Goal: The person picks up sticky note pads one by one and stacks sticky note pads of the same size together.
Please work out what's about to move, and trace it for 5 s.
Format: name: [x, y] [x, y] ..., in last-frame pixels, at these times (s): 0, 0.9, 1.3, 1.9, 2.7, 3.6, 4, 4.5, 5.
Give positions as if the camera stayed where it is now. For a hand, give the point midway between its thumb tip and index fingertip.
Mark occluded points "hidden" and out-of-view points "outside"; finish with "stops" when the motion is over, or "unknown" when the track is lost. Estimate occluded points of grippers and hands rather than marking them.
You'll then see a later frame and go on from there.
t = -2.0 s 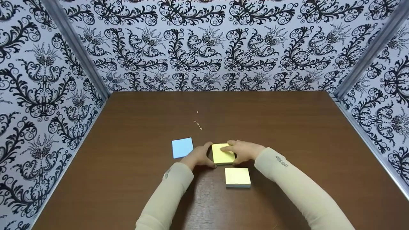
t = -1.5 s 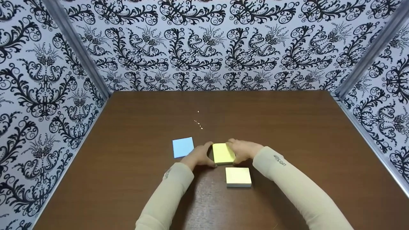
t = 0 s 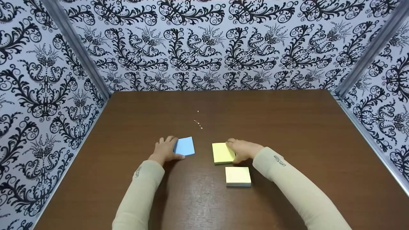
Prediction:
blue sticky note pad: [184, 146] [187, 153] [191, 158] [195, 160] [199, 163] stops
left hand: [182, 149] [185, 156] [192, 160] [195, 161] [198, 165] [202, 160] [196, 159] [197, 164] [196, 164]

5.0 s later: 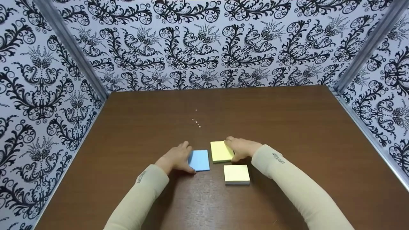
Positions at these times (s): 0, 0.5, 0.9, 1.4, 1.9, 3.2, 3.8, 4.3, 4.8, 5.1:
blue sticky note pad: [199, 160] [201, 157] [213, 151] [218, 150] [220, 151] [221, 150] stops
left hand: [195, 164] [198, 160] [209, 154] [214, 154] [217, 153] [217, 152] [218, 152] [220, 152] stops

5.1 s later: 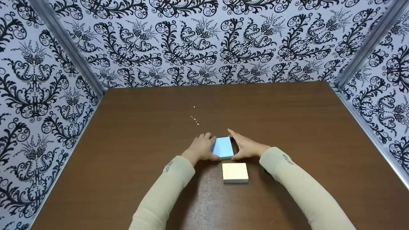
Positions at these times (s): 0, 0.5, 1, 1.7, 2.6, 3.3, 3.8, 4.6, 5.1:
left hand: [219, 149] [219, 148] [213, 150] [214, 150] [215, 150] [214, 151] [211, 152] [209, 164] [209, 164]

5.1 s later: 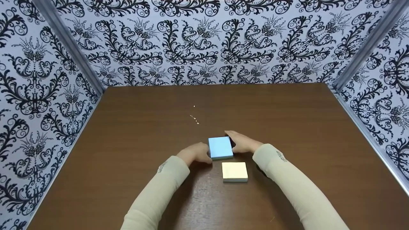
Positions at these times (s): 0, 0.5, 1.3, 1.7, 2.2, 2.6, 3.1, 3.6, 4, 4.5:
left hand: [209, 163] [209, 162] [209, 161] [208, 151] [208, 155] [208, 155] [208, 160] [212, 160] [212, 156] [212, 154]
right hand: [230, 141] [230, 141] [231, 140] [230, 137] [230, 138] [230, 138] [233, 142] [233, 150] [227, 148] [225, 147]

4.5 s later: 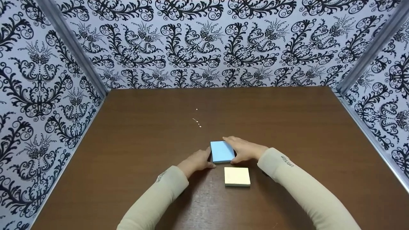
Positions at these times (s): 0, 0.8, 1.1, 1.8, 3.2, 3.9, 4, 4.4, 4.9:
left hand: [215, 157] [217, 158] [216, 158] [216, 157] [214, 158] [217, 186] stops
right hand: [228, 151] [227, 152] [227, 152] [229, 153] [230, 151] [258, 181] [258, 184] stops

